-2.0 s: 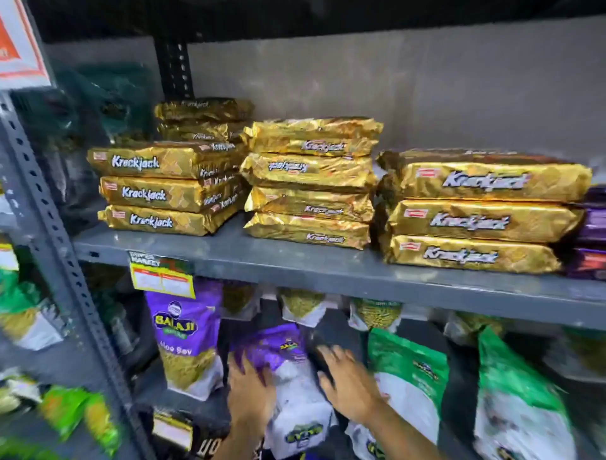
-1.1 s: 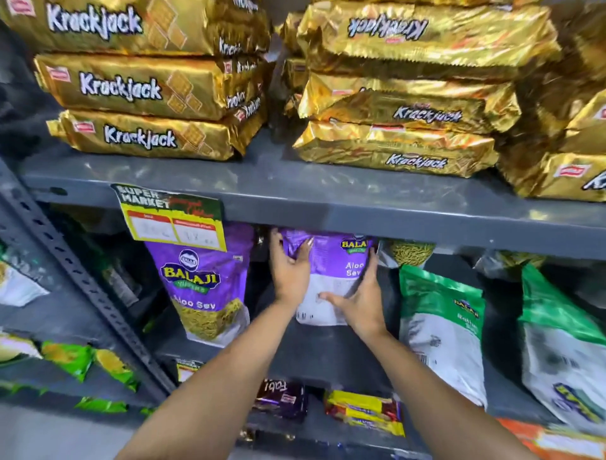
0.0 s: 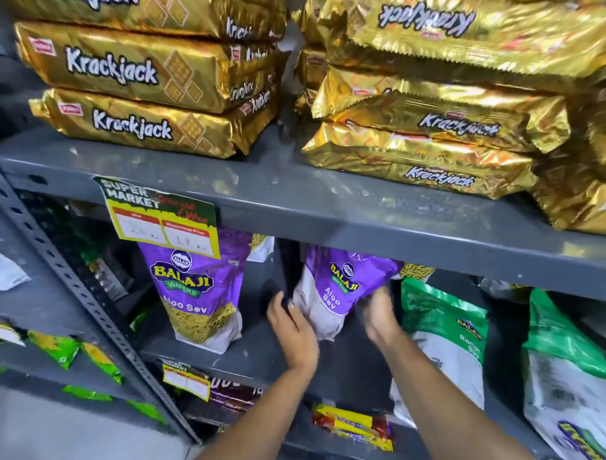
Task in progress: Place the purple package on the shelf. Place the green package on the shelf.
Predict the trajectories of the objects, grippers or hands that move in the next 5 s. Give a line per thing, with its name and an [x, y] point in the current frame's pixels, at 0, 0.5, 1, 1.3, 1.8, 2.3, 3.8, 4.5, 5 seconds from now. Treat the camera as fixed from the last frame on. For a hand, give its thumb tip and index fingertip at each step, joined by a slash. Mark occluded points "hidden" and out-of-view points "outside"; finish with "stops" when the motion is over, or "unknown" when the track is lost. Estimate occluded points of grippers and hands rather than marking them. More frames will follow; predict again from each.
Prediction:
purple Balaji Aloo Sev pouch: [338, 285] [319, 278] [324, 284] [327, 286] [335, 290] stops
green Balaji Ratlami Sev pouch: [441, 346] [441, 346] [441, 346] [441, 346] [437, 363] [450, 351] [439, 310] [440, 304] [446, 306]
left hand: [290, 308]/[282, 296] [336, 328]/[285, 282] [306, 343]/[303, 294] [299, 339]/[308, 306] [368, 354]/[360, 347] [425, 369]/[380, 323] [400, 314]/[397, 301] [452, 352]/[414, 306] [432, 357]/[411, 321]
right hand: [365, 276]/[358, 272] [341, 277]/[337, 279] [372, 245]/[381, 234] [370, 246]/[377, 233] [466, 347]/[484, 340] [472, 360]/[488, 331] [487, 291]/[478, 290] [483, 275]/[469, 267] [491, 296]/[484, 297]

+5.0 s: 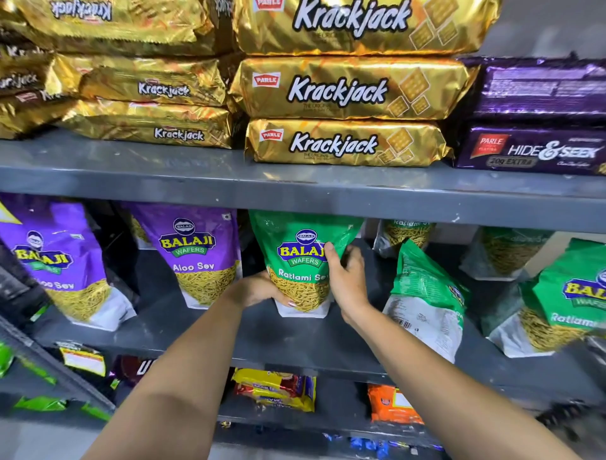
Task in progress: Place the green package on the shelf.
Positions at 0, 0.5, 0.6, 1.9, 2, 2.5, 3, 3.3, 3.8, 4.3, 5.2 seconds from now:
green Balaji Ratlami Sev pouch: [426, 304] [413, 318] [417, 314] [414, 276] [413, 277] [416, 280] [410, 276] [407, 277] [416, 287] [424, 288] [414, 284]
left hand: [296, 308]/[292, 283] [303, 315]/[287, 305] [364, 324]/[352, 310] [409, 319]/[372, 293] [407, 311]/[381, 297] [367, 281]/[366, 279] [423, 322]/[390, 282] [411, 327]/[390, 285] [413, 348]/[393, 311] [412, 355]/[380, 295] [561, 321]/[522, 305]
right hand: [327, 245]/[333, 249] [426, 279]/[429, 270] [450, 300]/[460, 298] [492, 256]/[455, 247] [478, 268]/[441, 261] [455, 284]/[448, 282] [423, 299]/[426, 296] [469, 232]/[479, 223] [504, 244]/[504, 244] [527, 255]/[521, 247] [515, 345]/[576, 333]

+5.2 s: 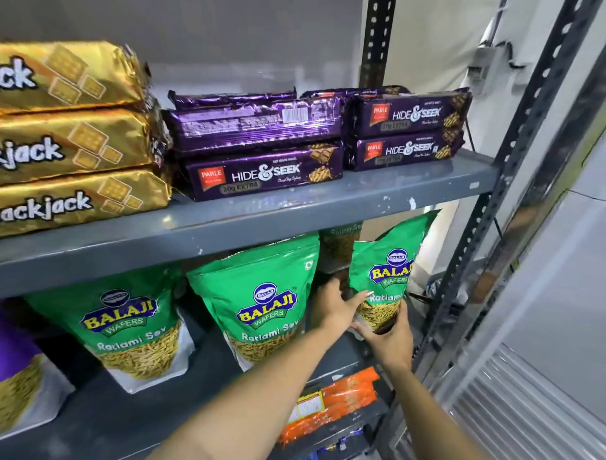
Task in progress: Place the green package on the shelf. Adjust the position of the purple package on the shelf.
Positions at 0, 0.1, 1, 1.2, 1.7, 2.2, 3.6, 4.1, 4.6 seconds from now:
purple Balaji Aloo Sev pouch: [19, 375] [19, 375] [19, 375] [19, 375] [19, 375] [19, 375] [19, 375] outside outside
green Balaji Ratlami Sev pouch: [123, 327] [123, 327] [123, 327] [123, 327] [123, 327] [117, 335] [125, 346] stops
green Balaji Ratlami Sev pouch: [262, 304] [262, 304] [271, 306] [276, 307] [285, 308] stops
left hand: [372, 292]/[350, 288] [373, 294]/[352, 288] [272, 374]/[246, 333] [274, 373]/[251, 340] [171, 396]/[100, 377] [151, 379]/[114, 350] [14, 430]/outside outside outside
right hand: [352, 325]/[388, 296] [354, 326]/[390, 298] [274, 354]/[293, 315] [278, 356]/[298, 317] [223, 400]/[223, 378] [167, 275]/[164, 271] [10, 445]/[9, 418] outside outside/[10, 399]

